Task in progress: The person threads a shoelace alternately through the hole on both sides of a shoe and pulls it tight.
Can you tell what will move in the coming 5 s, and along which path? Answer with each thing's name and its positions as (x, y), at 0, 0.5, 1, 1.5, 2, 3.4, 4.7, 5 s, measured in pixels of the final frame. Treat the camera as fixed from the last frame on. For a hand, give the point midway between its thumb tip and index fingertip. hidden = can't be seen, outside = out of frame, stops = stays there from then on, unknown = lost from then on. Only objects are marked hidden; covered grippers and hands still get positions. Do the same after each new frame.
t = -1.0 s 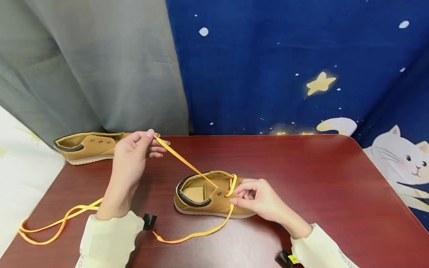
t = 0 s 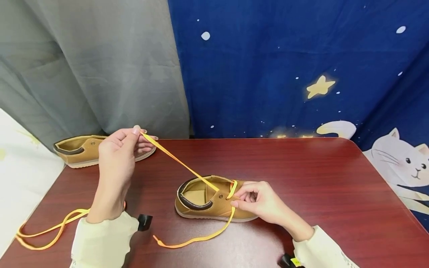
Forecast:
yellow-orange shoelace: (231, 194) (230, 195) (231, 194) (230, 194) (230, 196) (230, 195) (228, 203) (230, 198)
left hand: (140, 129) (149, 138) (173, 162) (194, 175) (195, 176) (196, 176) (197, 173) (198, 171)
right hand: (229, 204) (230, 204) (229, 203) (232, 206) (225, 222) (169, 251) (217, 189) (228, 174)

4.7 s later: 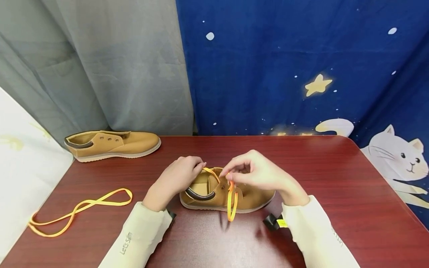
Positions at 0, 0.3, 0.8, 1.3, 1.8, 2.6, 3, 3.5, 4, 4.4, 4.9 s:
yellow-orange shoelace: (231, 192) (233, 187) (236, 184) (234, 181) (234, 182) (231, 181) stops
left hand: (201, 167) (202, 164) (222, 172) (220, 172) (220, 172) (217, 172) (217, 173) (217, 172) (217, 172) (218, 170) (220, 176)
right hand: (220, 179) (231, 166) (236, 162) (235, 153) (233, 154) (227, 157) (227, 158) (227, 157) (227, 157) (224, 162) (224, 166)

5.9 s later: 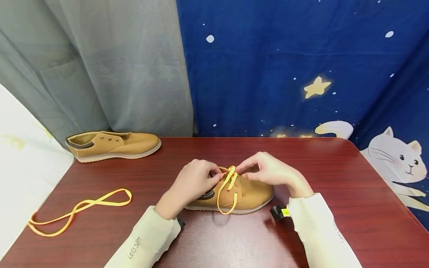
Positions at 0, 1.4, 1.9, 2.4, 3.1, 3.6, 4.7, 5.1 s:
yellow-orange shoelace: (229, 182) (224, 176) (221, 176) (220, 176) (221, 178) (221, 180) (219, 181) (221, 177)
left hand: (217, 177) (173, 188) (155, 194) (147, 197) (156, 197) (172, 202) (210, 222) (206, 189)
right hand: (234, 176) (232, 176) (232, 177) (232, 177) (232, 177) (232, 177) (237, 175) (229, 193)

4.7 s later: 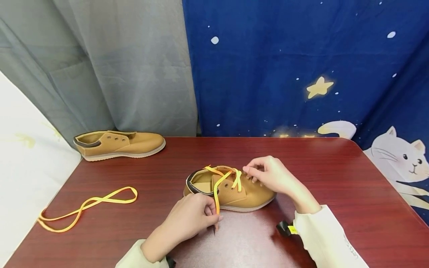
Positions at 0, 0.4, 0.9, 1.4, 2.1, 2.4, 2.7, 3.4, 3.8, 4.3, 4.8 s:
yellow-orange shoelace: (223, 179) (225, 176) (228, 173) (230, 174) (230, 173) (230, 174) (230, 175) (230, 174) (231, 175) (228, 177) (228, 181)
left hand: (214, 219) (211, 187) (220, 172) (221, 177) (220, 175) (221, 179) (220, 183) (226, 185) (224, 186) (218, 191) (215, 213)
right hand: (241, 174) (233, 191) (227, 192) stops

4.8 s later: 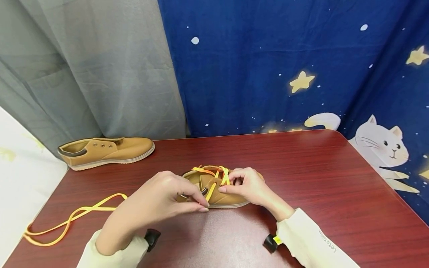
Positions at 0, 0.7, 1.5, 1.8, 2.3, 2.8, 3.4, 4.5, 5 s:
left hand: (202, 211) (197, 224) (190, 172) (182, 169) (191, 175) (189, 162) (168, 152) (198, 166) (206, 179)
right hand: (219, 189) (219, 189) (219, 185) (223, 180) (219, 171) (212, 171) stops

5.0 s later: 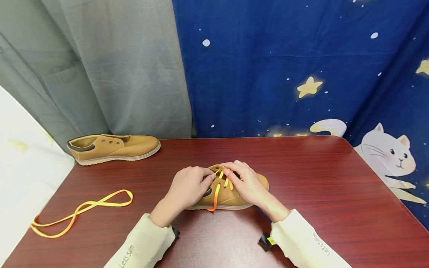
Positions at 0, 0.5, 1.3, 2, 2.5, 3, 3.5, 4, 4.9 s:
left hand: (211, 179) (209, 179) (212, 173) (208, 169) stops
right hand: (217, 170) (217, 170) (219, 169) (212, 166) (216, 159) (213, 167) (222, 155) (234, 145) (246, 139)

